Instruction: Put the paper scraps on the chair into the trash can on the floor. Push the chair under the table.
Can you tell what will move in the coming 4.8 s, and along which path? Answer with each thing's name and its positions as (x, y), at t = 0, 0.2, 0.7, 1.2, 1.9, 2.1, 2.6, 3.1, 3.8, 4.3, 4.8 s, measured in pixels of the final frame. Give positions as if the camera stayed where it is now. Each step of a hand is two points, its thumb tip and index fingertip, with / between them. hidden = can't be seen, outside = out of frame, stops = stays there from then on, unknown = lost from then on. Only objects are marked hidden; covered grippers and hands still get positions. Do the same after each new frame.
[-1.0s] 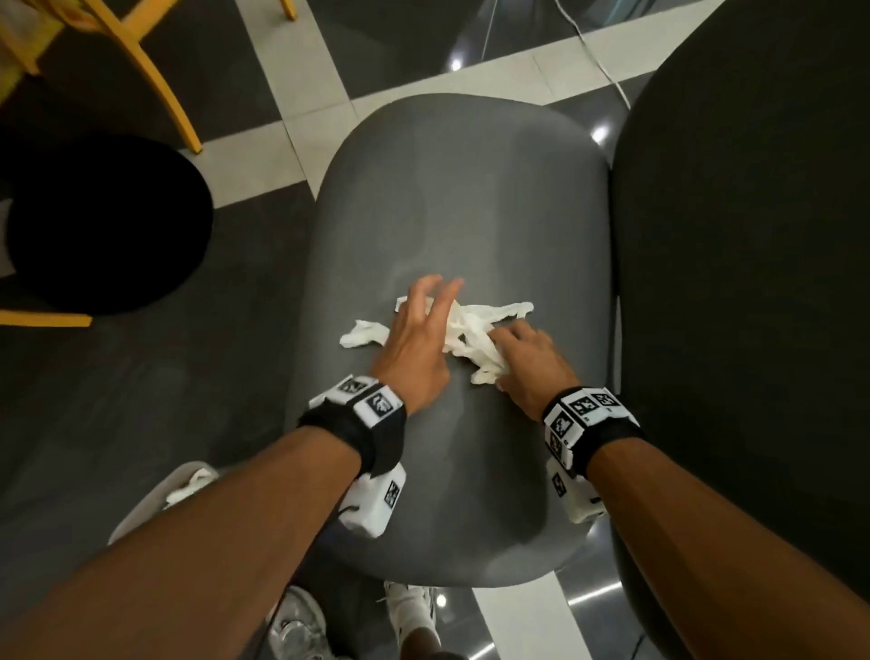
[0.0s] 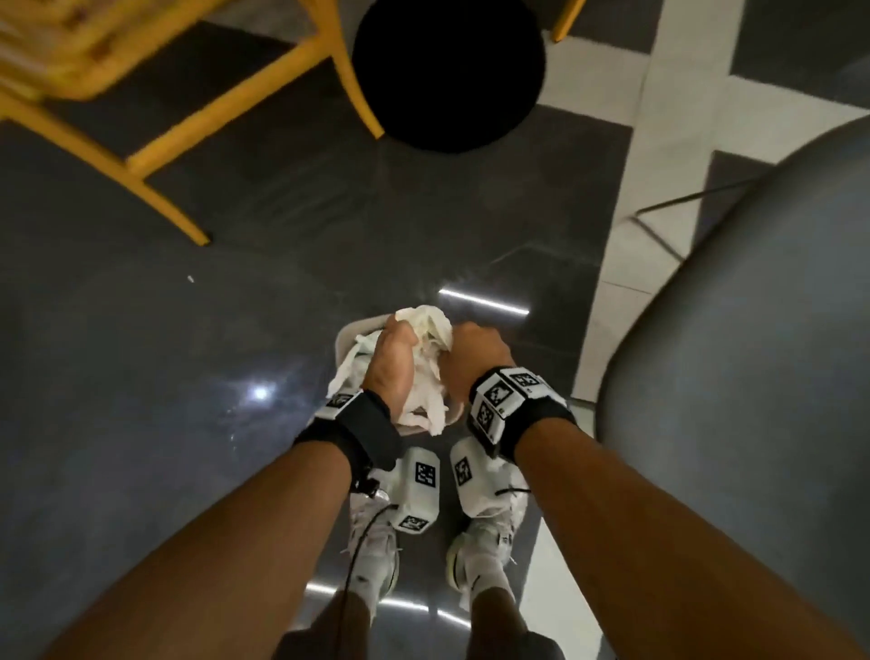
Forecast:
white paper scraps: (423, 361) (392, 372) (395, 353) (406, 354) (405, 376) stops
left hand: (421, 340)/(442, 336) (372, 357)/(380, 335) (329, 365)/(332, 336) (352, 386)/(352, 362) (246, 585)/(239, 613) outside outside outside outside outside outside
right hand: (449, 355)/(450, 354) (397, 358)/(401, 339) (366, 409)/(346, 366) (391, 409)/(386, 379) (529, 570)/(510, 536) outside outside outside outside outside outside

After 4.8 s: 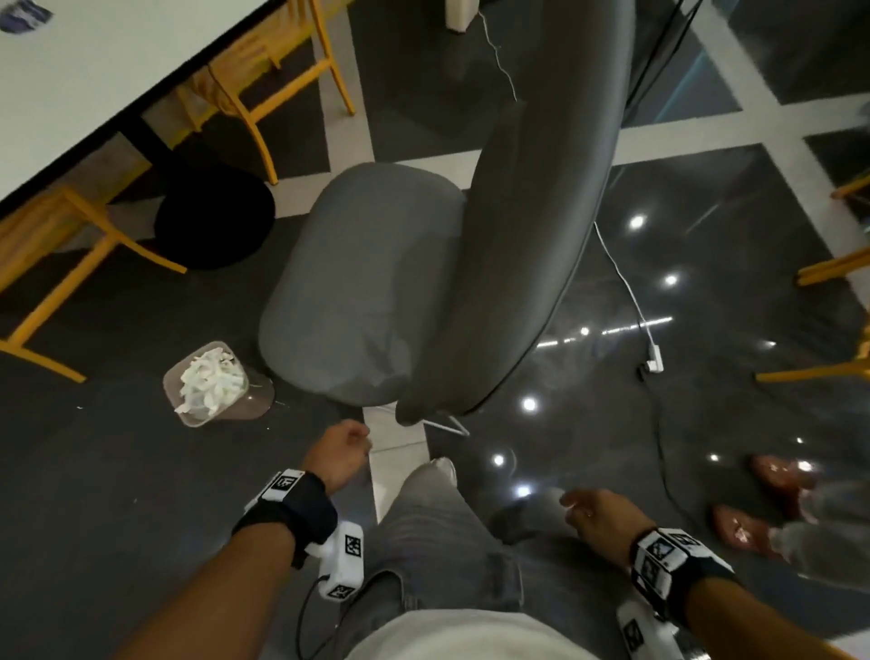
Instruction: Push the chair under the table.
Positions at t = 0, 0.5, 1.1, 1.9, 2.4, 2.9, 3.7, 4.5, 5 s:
gray padded chair: (442, 272) (442, 272) (442, 272) (381, 264) (346, 258) (316, 242) (252, 203) (236, 194) (230, 190)
left hand: (367, 449)/(370, 442) (414, 294)/(411, 289) (551, 187)/(554, 249) (424, 220)/(424, 267) (272, 197)/(282, 245) (167, 157)/(188, 197) (16, 46)/(47, 90) outside outside
right hand: (571, 521)/(560, 514) (576, 357)/(572, 365) (664, 75)/(650, 84) (518, 52)/(552, 72) (426, 46)/(468, 60) (345, 24)/(384, 43) outside outside outside

